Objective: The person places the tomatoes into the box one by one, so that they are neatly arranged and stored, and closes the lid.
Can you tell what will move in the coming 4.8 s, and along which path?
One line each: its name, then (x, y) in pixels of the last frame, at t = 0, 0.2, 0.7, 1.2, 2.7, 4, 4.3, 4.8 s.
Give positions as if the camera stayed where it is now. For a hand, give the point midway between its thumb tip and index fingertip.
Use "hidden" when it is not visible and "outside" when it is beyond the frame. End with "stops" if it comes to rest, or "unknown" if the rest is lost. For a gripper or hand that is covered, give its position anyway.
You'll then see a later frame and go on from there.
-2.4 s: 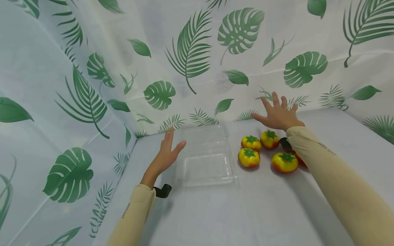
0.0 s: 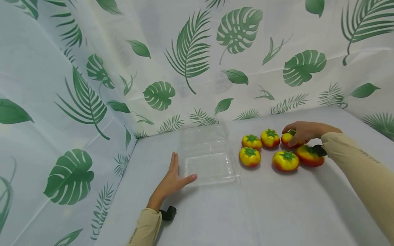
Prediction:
red and yellow tomato: (292, 139) (294, 135) (285, 128) (267, 126) (206, 142) (189, 156) stops
right hand: (292, 142) (293, 137) (284, 128) (266, 125) (210, 139) (191, 154) stops

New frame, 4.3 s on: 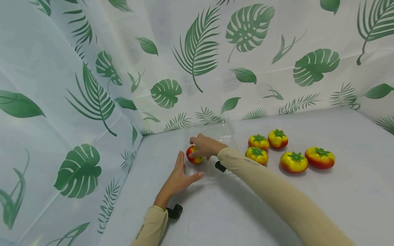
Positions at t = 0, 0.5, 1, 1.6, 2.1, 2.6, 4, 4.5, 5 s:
right hand: (197, 152) (198, 150) (196, 153) (199, 153) (203, 145) (222, 135) (300, 128) (316, 143) (321, 153)

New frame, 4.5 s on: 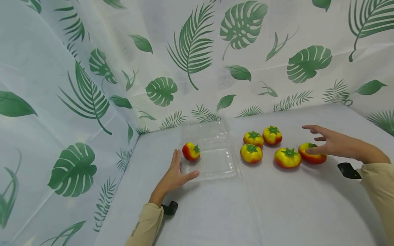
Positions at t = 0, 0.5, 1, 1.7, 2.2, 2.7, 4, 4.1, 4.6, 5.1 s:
red and yellow tomato: (313, 154) (313, 153) (312, 147) (312, 139) (287, 133) (262, 134) (210, 148) (206, 149) (196, 158) (192, 164)
right hand: (309, 139) (314, 148) unknown

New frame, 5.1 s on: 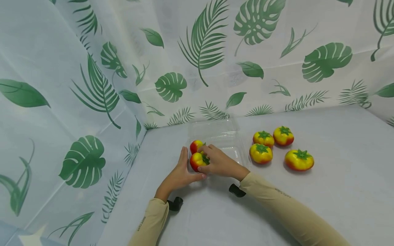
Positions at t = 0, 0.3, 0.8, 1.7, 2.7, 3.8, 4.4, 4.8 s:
red and yellow tomato: (283, 136) (283, 136) (283, 136) (283, 136) (283, 136) (283, 137) (283, 133) (280, 123)
right hand: (205, 161) (204, 162) (205, 162) (215, 145) (267, 113) (282, 131) (285, 130) (281, 122)

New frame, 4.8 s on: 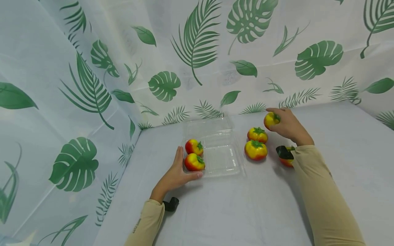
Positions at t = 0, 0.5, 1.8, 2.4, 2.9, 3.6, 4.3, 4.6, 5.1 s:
red and yellow tomato: (273, 121) (260, 119) (228, 124) (214, 131) (210, 141) (210, 144) stops
right hand: (274, 119) (259, 119) (230, 122) (218, 129) (212, 141) (212, 146) (211, 145) (212, 144) (215, 139)

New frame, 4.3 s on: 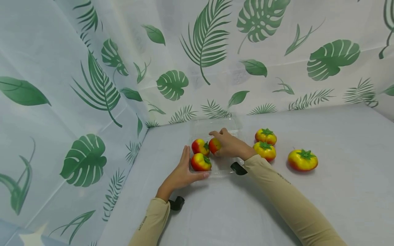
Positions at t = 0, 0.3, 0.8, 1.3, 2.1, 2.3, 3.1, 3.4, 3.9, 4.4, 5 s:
red and yellow tomato: (303, 160) (303, 160) (303, 160) (303, 160) (303, 160) (303, 160) (303, 161) (303, 160) (296, 157) (283, 154) (262, 150)
right hand: (218, 145) (219, 144) (222, 139) (235, 136) (274, 146) (283, 150) (305, 161) (305, 160) (298, 156) (284, 153) (263, 149)

